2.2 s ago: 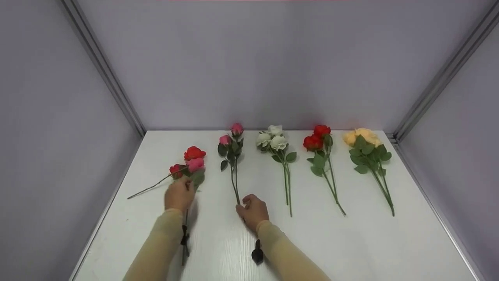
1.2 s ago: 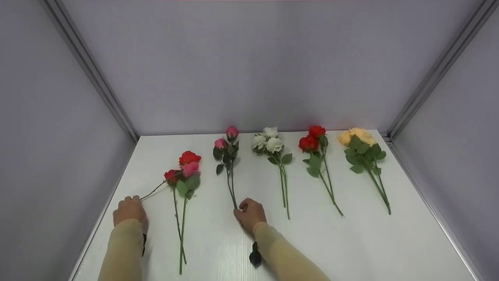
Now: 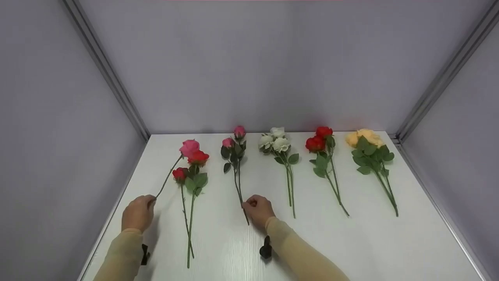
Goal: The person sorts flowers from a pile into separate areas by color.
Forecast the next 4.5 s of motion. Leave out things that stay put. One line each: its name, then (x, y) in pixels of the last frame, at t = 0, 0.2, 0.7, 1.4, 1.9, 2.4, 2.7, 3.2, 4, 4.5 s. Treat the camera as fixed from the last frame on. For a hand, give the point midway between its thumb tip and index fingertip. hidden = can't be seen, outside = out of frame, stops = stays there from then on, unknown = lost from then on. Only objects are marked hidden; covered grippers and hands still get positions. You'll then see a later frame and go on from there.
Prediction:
pink rose: (172, 170) (184, 160) (227, 172) (236, 166) (242, 158) (239, 172) (241, 175) stops
left hand: (155, 201) (176, 197) (231, 201) (242, 199) (233, 195) (232, 189) (235, 190) (240, 195) (239, 197) (230, 195)
right hand: (243, 205) (240, 203) (234, 220) (240, 215) (240, 193) (239, 198) (240, 203) stops

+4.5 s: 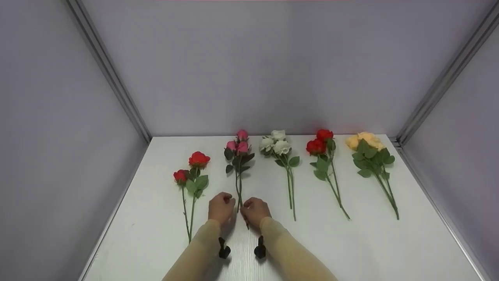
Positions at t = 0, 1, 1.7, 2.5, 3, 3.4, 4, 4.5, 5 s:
small red rose with bare stem: (184, 205) (183, 206) (165, 201) (224, 180) (245, 180) (287, 163) (337, 157) (332, 166) (334, 167)
left hand: (231, 198) (183, 223) (164, 212) (232, 196) (253, 198) (207, 201) (173, 224) stops
right hand: (241, 208) (237, 230) (241, 232) (248, 215) (267, 216) (299, 199) (339, 182) (334, 190) (336, 191)

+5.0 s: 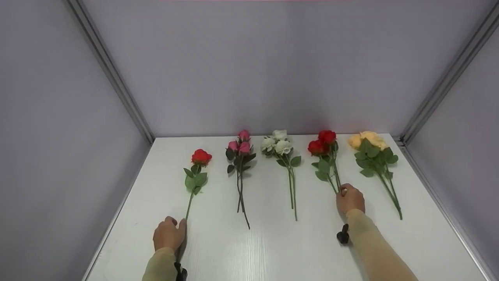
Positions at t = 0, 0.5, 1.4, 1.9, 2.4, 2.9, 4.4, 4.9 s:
large red rose with leafy stem: (190, 199) (190, 199) (190, 200) (190, 197) (218, 179) (252, 178) (348, 157) (341, 161)
left hand: (178, 223) (178, 223) (182, 225) (192, 221) (239, 212) (270, 214) (233, 206) (232, 208)
right hand: (338, 190) (337, 190) (332, 190) (305, 203) (281, 215) (277, 237) (343, 196) (338, 199)

